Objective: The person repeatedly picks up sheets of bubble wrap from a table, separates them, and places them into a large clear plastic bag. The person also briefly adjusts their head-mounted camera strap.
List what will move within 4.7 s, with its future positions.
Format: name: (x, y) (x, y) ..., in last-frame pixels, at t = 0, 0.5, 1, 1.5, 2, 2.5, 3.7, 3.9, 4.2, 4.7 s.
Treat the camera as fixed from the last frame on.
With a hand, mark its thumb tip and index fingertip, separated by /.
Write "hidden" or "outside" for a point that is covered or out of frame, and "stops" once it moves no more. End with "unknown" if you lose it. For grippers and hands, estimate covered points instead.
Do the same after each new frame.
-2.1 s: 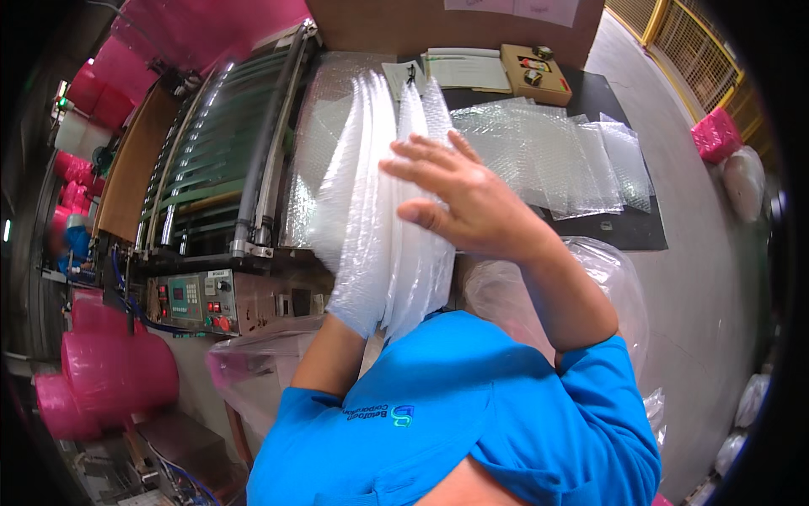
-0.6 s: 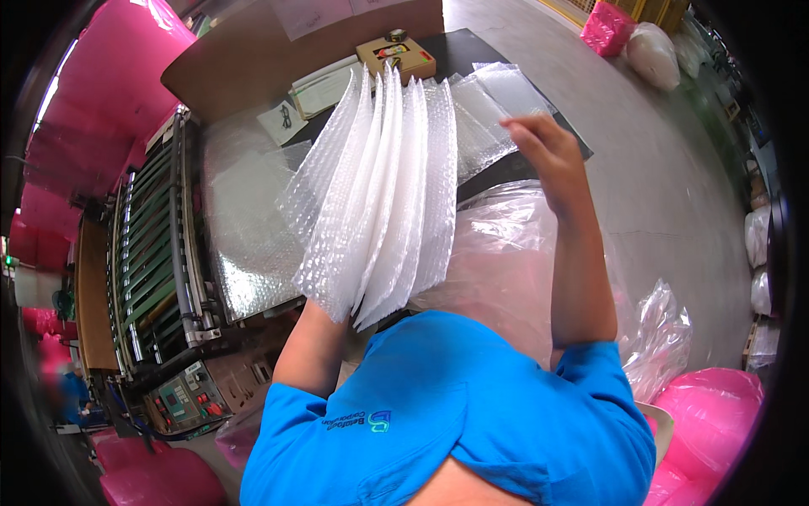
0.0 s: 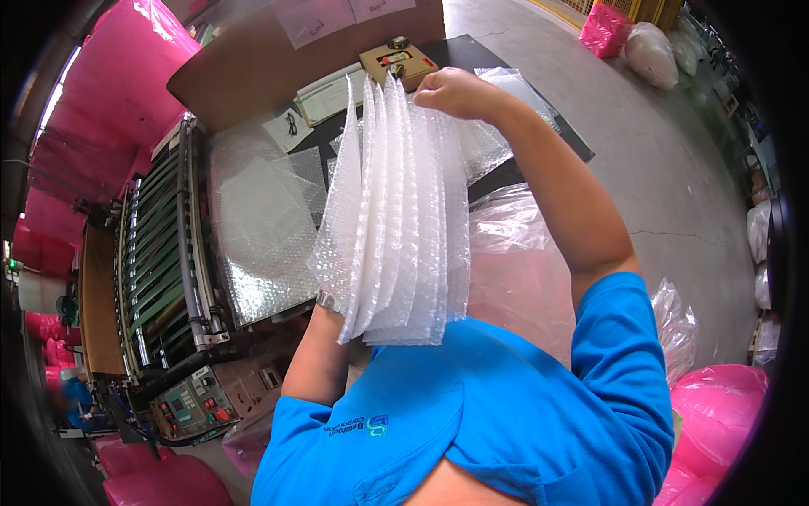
stack of bubble wrap sheets: (398, 215) (408, 217) (397, 212) (392, 211) (412, 183) (486, 145) (512, 175) (619, 187) (617, 252) (507, 276)
large clear plastic bag: (518, 266) (518, 266) (518, 266) (518, 266) (518, 266) (518, 266) (518, 266) (512, 281) (501, 270) (548, 250)
left hand: (349, 220)/(384, 216) (351, 221)/(389, 217) (348, 219)/(386, 212) (342, 233)/(357, 221) (327, 205)/(321, 182) (349, 216)/(362, 220) (393, 243)/(390, 238) (472, 316)/(482, 289) (454, 308)/(457, 300) (446, 312)/(451, 314)
right hand: (417, 102)/(427, 98) (411, 97)/(430, 93) (375, 53)/(386, 63) (393, 47)/(402, 56) (462, 172)/(446, 160) (534, 161)/(498, 151) (569, 185)/(554, 175) (640, 212)/(627, 189) (631, 299)/(638, 268) (549, 297)/(553, 264)

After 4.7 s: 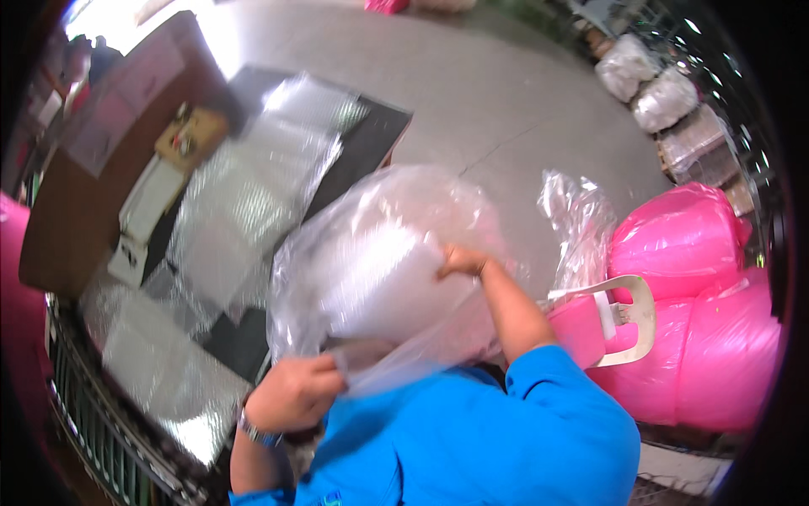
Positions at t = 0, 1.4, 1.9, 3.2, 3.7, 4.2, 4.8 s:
stack of bubble wrap sheets: (171, 367) (171, 367) (171, 367) (156, 334) (158, 315) (191, 343) (190, 330)
large clear plastic bag: (392, 272) (347, 291) (362, 264) stops
left hand: (334, 389)/(339, 388) (259, 408)/(251, 388) (173, 394)/(168, 384) (165, 346)/(152, 347) (168, 360)/(173, 348) (164, 346)/(174, 342) (167, 342)/(187, 334)
right hand: (438, 278)/(424, 244) (285, 293)/(280, 296) (181, 256)/(196, 252) (151, 302)/(158, 315) (150, 305)/(173, 298) (171, 292)/(187, 292) (183, 350)/(183, 305)

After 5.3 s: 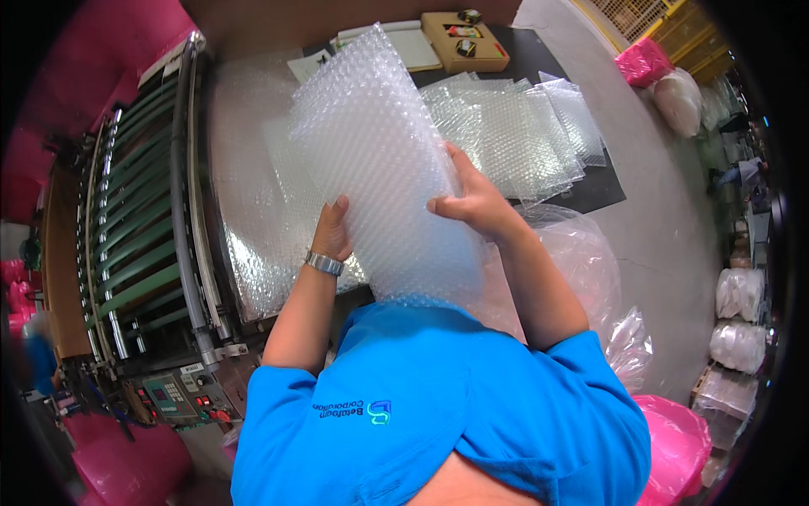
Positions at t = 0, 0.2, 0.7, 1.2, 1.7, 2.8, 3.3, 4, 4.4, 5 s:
stack of bubble wrap sheets: (389, 177) (417, 185) (448, 236) (330, 226) (233, 253) (238, 421) (244, 400) (238, 402) (229, 399) (223, 410)
left hand: (343, 198)/(359, 183) (367, 215)/(372, 188) (411, 287)/(375, 236) (331, 304)/(264, 266) (244, 323)/(199, 290) (246, 467)/(236, 424) (235, 459)/(228, 415) (241, 465)/(231, 423) (244, 456)/(233, 422) (245, 444)/(235, 416)
right hand: (433, 206)/(434, 146) (515, 158)/(505, 115) (617, 53)/(594, 55) (539, 55)/(512, 72) (375, 58)/(360, 99) (233, 355)/(253, 355) (190, 418)/(194, 392) (159, 370)/(182, 351) (174, 363)/(199, 348) (278, 366)/(291, 351)

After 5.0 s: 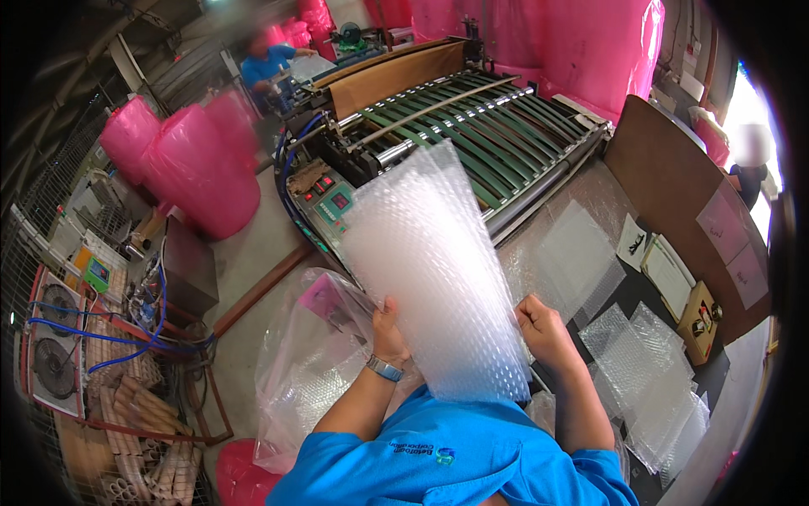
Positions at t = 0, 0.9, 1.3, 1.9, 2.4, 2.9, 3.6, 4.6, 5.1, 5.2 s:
stack of bubble wrap sheets: (432, 272) (462, 288) (422, 264) (373, 251) (417, 268) (451, 279) (505, 297) (500, 312) (489, 278) (479, 270)
left hand: (390, 298)/(403, 285) (421, 322)/(418, 290) (384, 298)/(385, 275) (336, 288)/(347, 269) (368, 295)/(393, 278) unknown
right hand: (515, 312)/(524, 319) (531, 279)/(521, 285) (506, 323)/(502, 321) (516, 331)/(522, 334) (511, 305)/(517, 314) (568, 296)/(564, 310) (516, 137)/(525, 141) (458, 178)/(475, 160) (574, 97)/(571, 107) (593, 126)/(592, 111)

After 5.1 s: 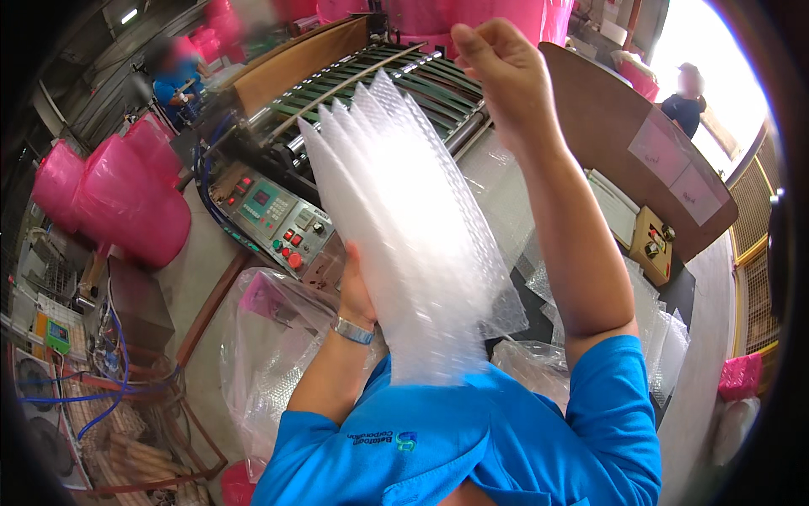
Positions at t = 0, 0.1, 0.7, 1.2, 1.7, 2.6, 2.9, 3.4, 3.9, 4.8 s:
stack of bubble wrap sheets: (411, 234) (396, 226) (505, 197) (558, 222) (561, 235) (555, 214) (549, 225) (554, 233) (562, 247) (539, 203)
left hand: (361, 243)/(396, 225) (361, 232)/(402, 211) (495, 184)/(532, 188) (539, 199)/(571, 218) (529, 209)/(560, 232) (518, 193)/(551, 208) (513, 204)/(548, 220) unknown
right hand: (454, 30)/(457, 43) (480, 54)/(482, 44) (615, 180)/(589, 163) (607, 184)/(609, 181) (662, 162)/(657, 187) (655, 184)/(658, 219) (639, 180)/(641, 188) (635, 171)/(635, 192) (552, 189)/(552, 185) (664, 259)/(657, 276)

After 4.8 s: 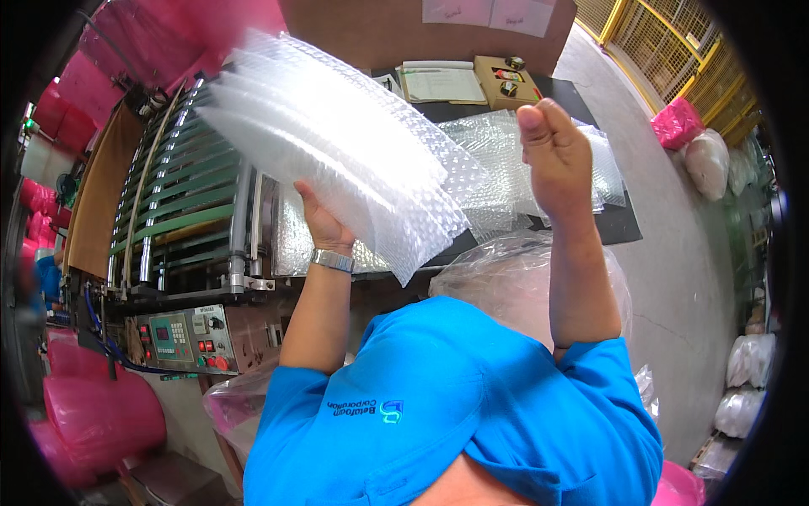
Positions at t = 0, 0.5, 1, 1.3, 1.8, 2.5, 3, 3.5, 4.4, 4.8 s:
stack of bubble wrap sheets: (348, 152) (301, 138) (277, 147) (277, 153) (267, 168) (207, 187) (217, 185) (225, 192) (250, 183) (269, 168)
left hand: (295, 184)/(330, 155) (266, 204)/(269, 169) (252, 235)/(253, 193) (248, 239)/(252, 196) (246, 253)/(242, 212) (239, 294)/(193, 264) (248, 290)/(195, 263) (248, 284)/(195, 258) (265, 277)/(234, 252) (280, 273)/(249, 244)
right hand: (507, 115)/(515, 134) (514, 112)/(503, 129) (487, 132)/(478, 144) (505, 133)/(493, 151) (486, 128)/(484, 146) (428, 183)/(425, 168) (431, 173)/(429, 175) (452, 160)/(454, 169) (460, 134)/(455, 154) (438, 99)/(434, 132)

